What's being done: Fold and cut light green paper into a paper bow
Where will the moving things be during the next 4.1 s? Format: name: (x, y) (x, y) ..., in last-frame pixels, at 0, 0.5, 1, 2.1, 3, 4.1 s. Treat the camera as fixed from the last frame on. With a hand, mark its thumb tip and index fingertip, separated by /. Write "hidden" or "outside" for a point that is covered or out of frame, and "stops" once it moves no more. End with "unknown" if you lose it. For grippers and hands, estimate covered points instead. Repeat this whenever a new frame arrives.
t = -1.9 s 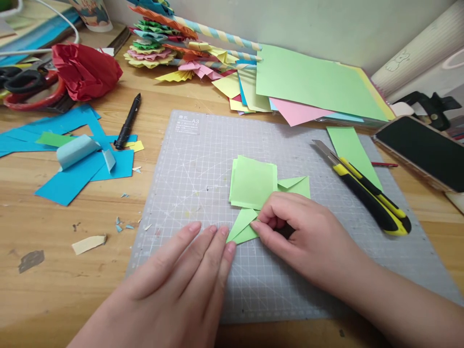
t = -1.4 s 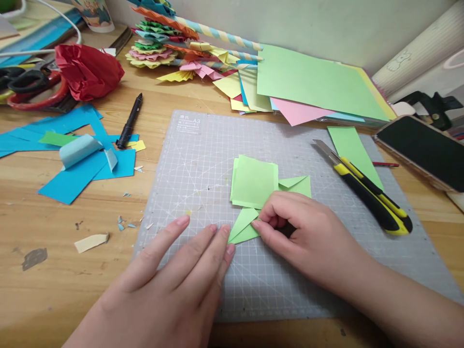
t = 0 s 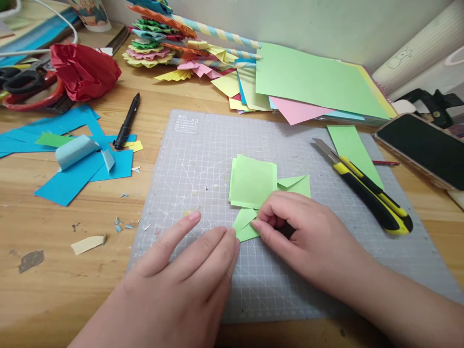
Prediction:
left hand: (219, 285)/(238, 252) (222, 284)/(243, 249) (223, 285)/(237, 255) (229, 271)/(244, 240) (228, 269)/(244, 240) (232, 271)/(251, 237)
right hand: (261, 222)/(269, 235) (261, 221)/(270, 235) (261, 221)/(270, 236) (267, 216)/(271, 231) (268, 217)/(274, 231) (275, 261)/(253, 236)

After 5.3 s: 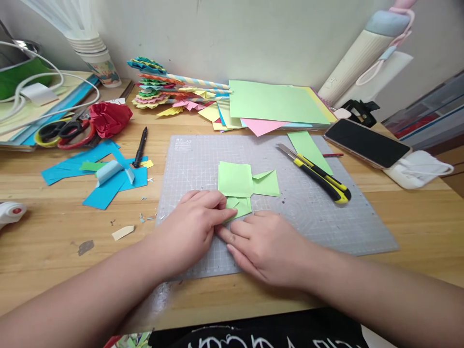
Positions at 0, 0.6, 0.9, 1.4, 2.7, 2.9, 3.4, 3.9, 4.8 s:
folded light green paper bow: (240, 188) (238, 186) (239, 186) (240, 185) (220, 190) (221, 189) (221, 187) (220, 184) (221, 182)
left hand: (218, 216)/(238, 220) (219, 220)/(237, 217) (224, 220)/(235, 219) (220, 215)/(236, 208) (234, 225)/(234, 232) (235, 217)/(232, 224) (236, 208)/(232, 215) (247, 218)/(236, 219) (241, 210)/(239, 217)
right hand: (230, 248)/(218, 231) (259, 229)/(248, 226) (258, 206)/(254, 224) (276, 177)/(261, 169) (271, 229)/(244, 222) (277, 228)/(245, 214) (276, 227)/(251, 226) (279, 228)/(262, 238) unknown

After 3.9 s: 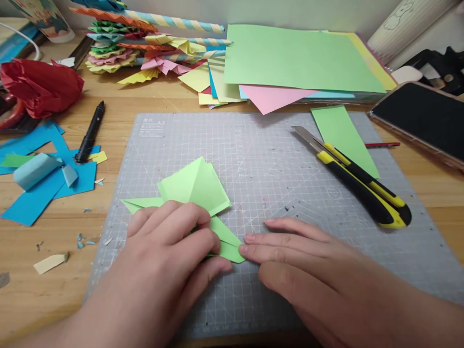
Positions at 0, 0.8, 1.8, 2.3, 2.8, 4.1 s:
left hand: (230, 259)/(214, 255) (223, 239)/(219, 250) (223, 235)/(218, 245) (221, 235)/(219, 244) (223, 233)/(219, 242) (220, 235)/(218, 246)

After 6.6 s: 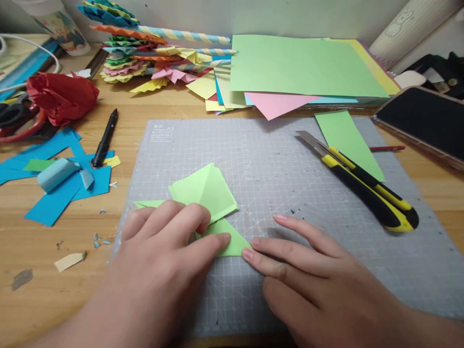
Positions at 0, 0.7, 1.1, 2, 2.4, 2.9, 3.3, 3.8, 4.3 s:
folded light green paper bow: (205, 200) (206, 203) (207, 207) (202, 205) (203, 207) (202, 208) (200, 210) (196, 213) (202, 234)
left hand: (205, 248)/(224, 245) (211, 244)/(215, 251) (193, 236)/(219, 245) (208, 257)/(211, 261) (207, 253)/(222, 242) (210, 258)/(223, 243) (206, 265)/(213, 241) (173, 232)/(171, 187) (187, 235)/(171, 213)
right hand: (283, 283)/(261, 295) (275, 301)/(250, 300) (236, 319)/(223, 308) (267, 298)/(248, 285) (270, 291)/(246, 288) (301, 301)/(270, 287) (236, 218)/(226, 194) (226, 217)/(224, 180) (225, 220)/(235, 175)

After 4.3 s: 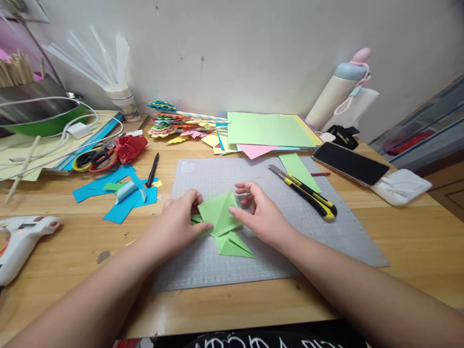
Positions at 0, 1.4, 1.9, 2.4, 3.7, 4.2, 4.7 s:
folded light green paper bow: (220, 220) (237, 186) (237, 188) (236, 189) (228, 184) (231, 184) (223, 178)
left hand: (210, 223)/(201, 209) (232, 191)/(229, 191) (239, 196)/(232, 198) (243, 200)/(236, 206) (236, 195)/(223, 201) (236, 195)/(224, 201) (232, 188)/(220, 194)
right hand: (233, 209)/(236, 187) (250, 191)/(261, 209) (243, 196)/(247, 208) (241, 197)/(243, 210) unknown

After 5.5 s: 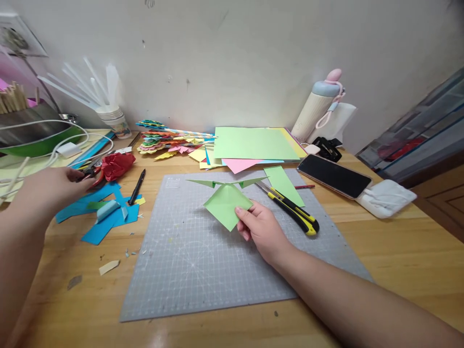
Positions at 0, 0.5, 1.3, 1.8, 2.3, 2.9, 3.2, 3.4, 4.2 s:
folded light green paper bow: (228, 201) (229, 199) (249, 185) (207, 198) (190, 189) (197, 194) (213, 204) (215, 206) (218, 204)
black-handled scissors: (86, 169) (84, 172) (243, 233) (234, 232) (231, 229) (232, 204) (242, 208) (242, 209) (244, 205)
left hand: (105, 185)/(89, 184) (102, 179)/(81, 177) (245, 238)/(239, 244) (214, 213)/(207, 236) (196, 203)/(194, 225) (203, 208)/(199, 232) (218, 220)/(206, 243) (221, 224)/(210, 246) (220, 221)/(213, 242)
right hand: (234, 206)/(240, 218) (236, 204)/(241, 216) (254, 194)/(255, 209) (232, 219)/(244, 232) (243, 236)/(246, 234) (233, 211)/(228, 217) (226, 220)/(237, 215) (228, 220)/(240, 214) (230, 217)/(244, 213)

